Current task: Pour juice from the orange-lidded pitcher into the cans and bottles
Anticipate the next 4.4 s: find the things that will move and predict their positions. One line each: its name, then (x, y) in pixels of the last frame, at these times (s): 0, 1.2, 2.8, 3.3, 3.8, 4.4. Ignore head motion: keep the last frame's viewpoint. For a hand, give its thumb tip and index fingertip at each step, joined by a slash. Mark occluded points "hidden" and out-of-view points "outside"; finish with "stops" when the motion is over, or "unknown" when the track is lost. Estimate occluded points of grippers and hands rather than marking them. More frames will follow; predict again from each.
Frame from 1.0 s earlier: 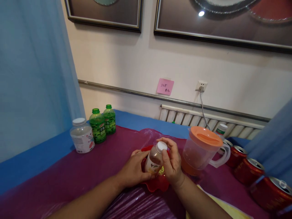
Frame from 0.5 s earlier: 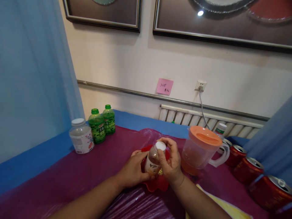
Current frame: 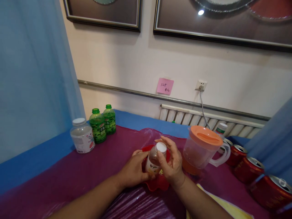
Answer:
clear bottle with yellow fruit label: (155, 161) (246, 189) (223, 150) stops
clear bottle with white and pink label: (83, 137) (83, 137) (83, 137) (77, 143) (117, 134) (155, 153)
white bottle cap: (79, 122) (79, 122) (79, 122) (108, 128) (142, 137) (173, 158)
left hand: (155, 178)/(157, 160) (152, 156)/(152, 147) (149, 162)/(152, 156) unknown
right hand: (159, 153)/(162, 138) (246, 163)/(244, 158) (160, 166)/(151, 154) (71, 131)/(71, 121) (132, 141)/(142, 131) (167, 161)/(173, 152)

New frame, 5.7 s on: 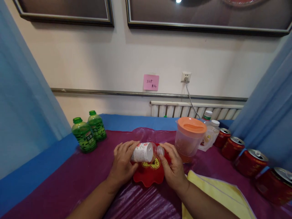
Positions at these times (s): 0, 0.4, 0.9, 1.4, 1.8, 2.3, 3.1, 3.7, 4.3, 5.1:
clear bottle with white and pink label: (144, 152) (145, 153) (145, 153) (145, 153) (145, 152) (145, 152) (111, 134) (106, 128) (145, 145) (147, 151)
white bottle cap: (162, 151) (162, 151) (162, 151) (163, 151) (163, 151) (169, 149) (157, 207) (156, 210) (157, 203) (157, 203)
left hand: (135, 160)/(140, 143) (136, 160)/(140, 143) (135, 160)/(141, 144) (136, 160)/(140, 144) (136, 160)/(140, 143) (136, 160)/(140, 143) (119, 136)/(117, 134) (115, 131)/(113, 129) (150, 155)/(144, 144) (149, 163)/(146, 147)
right hand: (162, 156)/(160, 146) (162, 153)/(162, 148) (163, 156)/(164, 143) (164, 156)/(166, 143) (165, 155)/(165, 142) (169, 152)/(169, 141) (157, 218)/(158, 210) outside/(157, 214) (181, 193)/(182, 194) unknown

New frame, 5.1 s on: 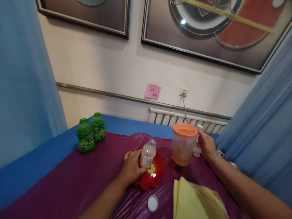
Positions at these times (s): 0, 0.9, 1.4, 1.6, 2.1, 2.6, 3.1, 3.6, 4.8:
left hand: (148, 166)/(146, 152) (149, 171)/(147, 153) (149, 171)/(147, 154) stops

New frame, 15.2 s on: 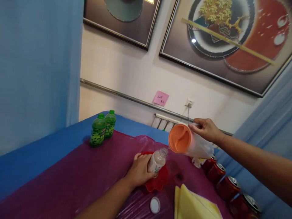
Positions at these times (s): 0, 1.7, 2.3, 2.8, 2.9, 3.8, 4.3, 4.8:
clear bottle with white and pink label: (157, 161) (156, 159) (154, 155) (155, 154) (155, 155) (157, 159) (161, 162) (162, 163)
white bottle cap: (155, 204) (155, 204) (155, 204) (155, 204) (154, 203) (172, 149) (170, 152) (171, 154)
orange-lidded pitcher: (190, 142) (186, 151) (190, 151) stops
left hand: (157, 177)/(156, 159) (155, 171)/(155, 154) (156, 164)/(152, 152) (157, 164)/(154, 152) (157, 165)/(155, 153) (155, 172)/(155, 155) (157, 176)/(158, 158) (159, 176)/(160, 159)
right hand: (188, 126)/(200, 130) (201, 143)/(201, 153) (177, 203)/(175, 197) (154, 218)/(159, 204) (154, 213)/(157, 205) (175, 150)/(175, 148) (171, 155)/(172, 151) (171, 157)/(171, 150)

